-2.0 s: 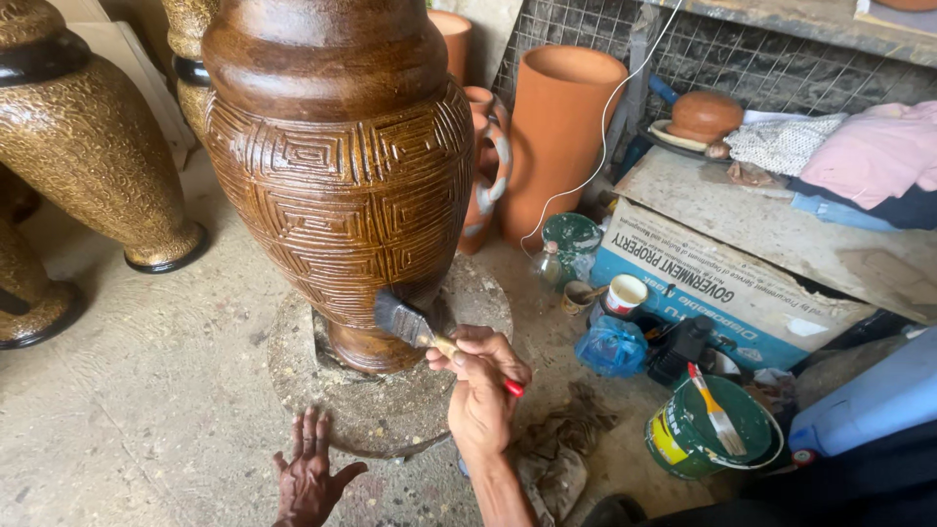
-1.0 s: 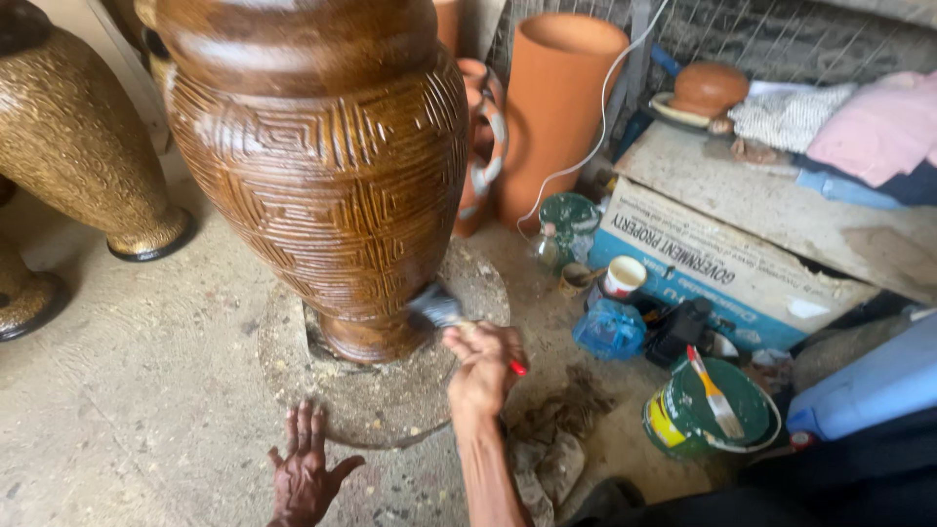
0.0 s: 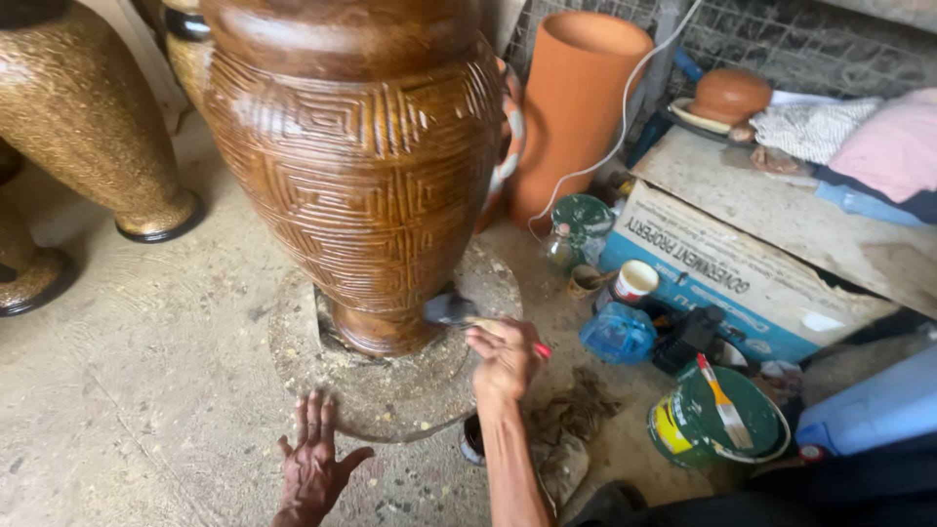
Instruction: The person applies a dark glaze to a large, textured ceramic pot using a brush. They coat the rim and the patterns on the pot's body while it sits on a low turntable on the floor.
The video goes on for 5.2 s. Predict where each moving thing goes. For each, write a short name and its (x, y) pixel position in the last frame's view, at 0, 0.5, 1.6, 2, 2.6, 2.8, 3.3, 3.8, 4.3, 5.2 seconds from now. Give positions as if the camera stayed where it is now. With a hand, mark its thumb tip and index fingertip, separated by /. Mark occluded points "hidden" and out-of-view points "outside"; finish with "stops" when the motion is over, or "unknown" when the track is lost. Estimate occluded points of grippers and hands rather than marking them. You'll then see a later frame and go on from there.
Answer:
paintbrush with dark bristles and red-tipped handle: (480, 324) (474, 327) (496, 340) (501, 381) (569, 347) (487, 264) (480, 48) outside outside outside
large brown pot with carved geometric patterns: (359, 161) (363, 164) (374, 176) (367, 154) (349, 137) (352, 139) (363, 124) stops
right hand: (501, 325)/(501, 319) (487, 326)/(485, 331) (494, 343)/(490, 343) (514, 381)/(516, 379) (592, 350)/(591, 350) (508, 284)/(510, 269) (496, 57)/(490, 49) outside outside outside

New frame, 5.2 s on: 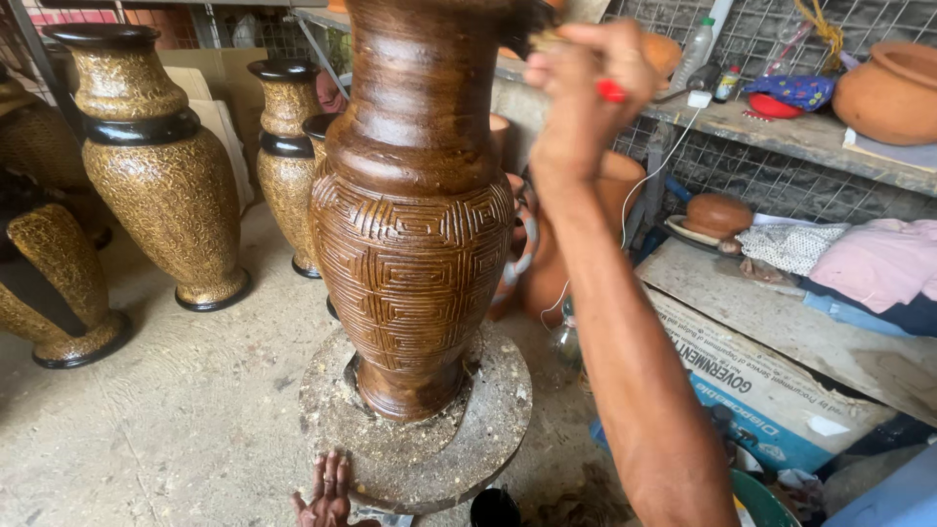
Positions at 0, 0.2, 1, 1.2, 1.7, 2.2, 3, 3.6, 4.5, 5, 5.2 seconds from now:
paintbrush with dark bristles and red-tipped handle: (550, 44) (511, 40) (522, 219) (539, 197) (583, 229) (573, 266) (503, 333) (536, 342) (510, 379) (502, 363) (472, 413)
large brown pot with carved geometric patterns: (414, 224) (410, 224) (412, 224) (402, 224) (410, 226) (410, 228) (397, 228) (408, 234) (400, 242) stops
right hand: (570, 35)/(565, 34) (539, 32)/(530, 35) (532, 215)/(523, 215) (571, 177)/(560, 178) (592, 219)/(579, 220) (590, 261)/(584, 256) (526, 345)/(525, 340) (548, 350)/(554, 346) (515, 387)/(518, 386) (523, 382)/(529, 379) (489, 411)/(490, 411)

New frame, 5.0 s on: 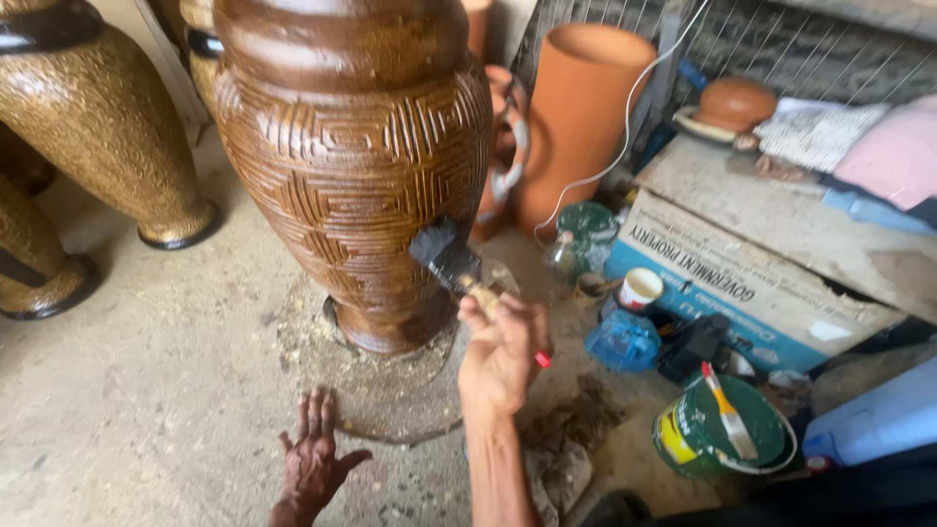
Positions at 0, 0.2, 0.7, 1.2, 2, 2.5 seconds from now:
paintbrush with dark bristles and red-tipped handle: (477, 293) (453, 344) (477, 207) (525, 384) (528, 334) (486, 283)
large brown pot with carved geometric patterns: (359, 164) (360, 160) (375, 162) (380, 170) (354, 167) (366, 164)
round speckled turntable: (398, 351) (397, 351) (398, 353) (413, 364) (394, 357) (399, 355)
right hand: (503, 312)/(509, 308) (471, 341)/(473, 342) (509, 236)/(514, 228) (554, 395)/(560, 384) (562, 293)/(562, 283) (505, 282)/(501, 275)

